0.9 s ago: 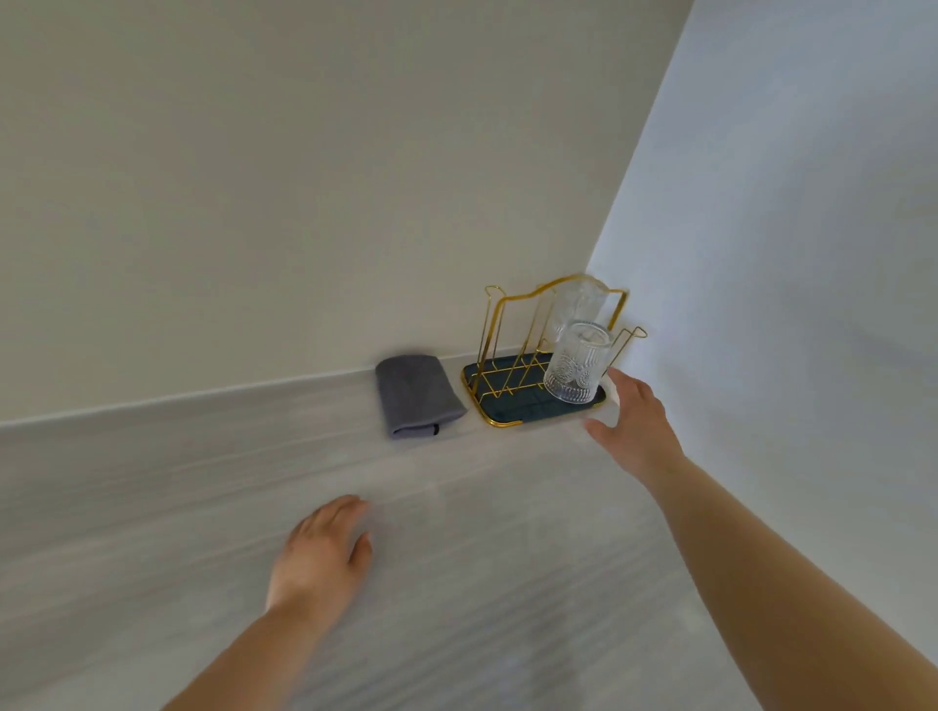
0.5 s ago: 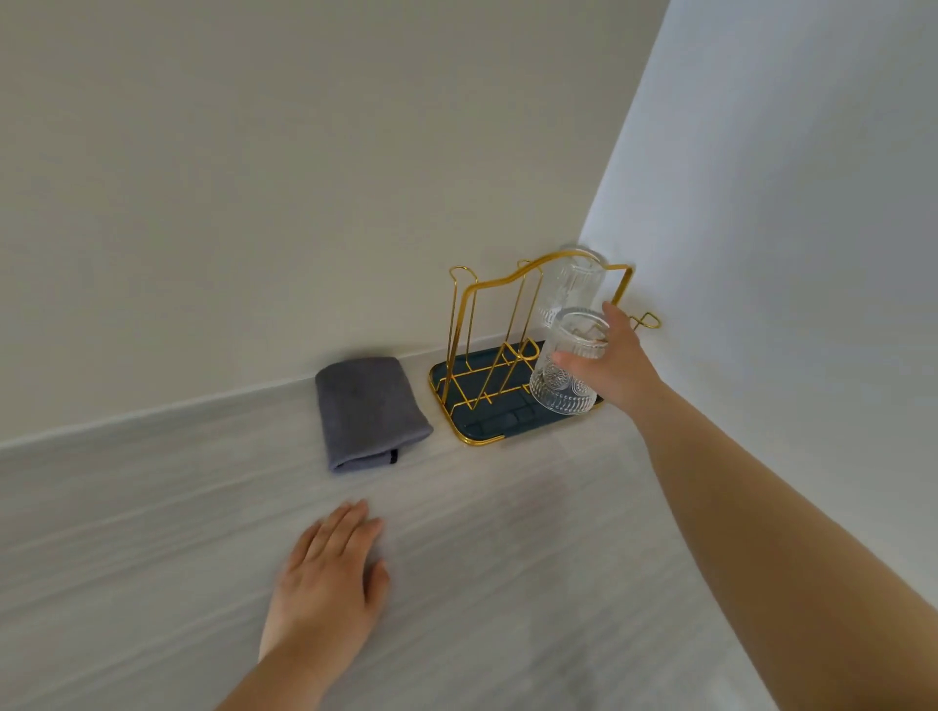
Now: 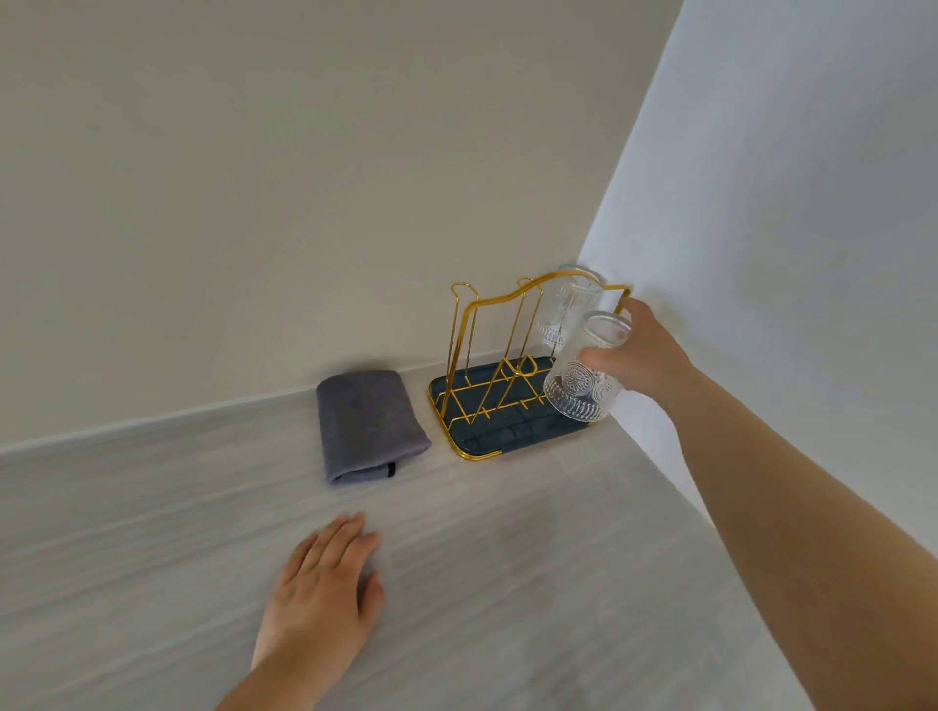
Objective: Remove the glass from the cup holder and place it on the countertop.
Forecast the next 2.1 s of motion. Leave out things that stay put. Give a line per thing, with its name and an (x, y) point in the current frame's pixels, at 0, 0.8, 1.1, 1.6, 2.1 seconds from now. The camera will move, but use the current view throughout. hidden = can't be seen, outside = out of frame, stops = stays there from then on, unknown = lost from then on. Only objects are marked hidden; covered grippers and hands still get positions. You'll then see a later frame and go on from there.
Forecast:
clear textured drinking glass: (588, 368) outside hidden hidden outside

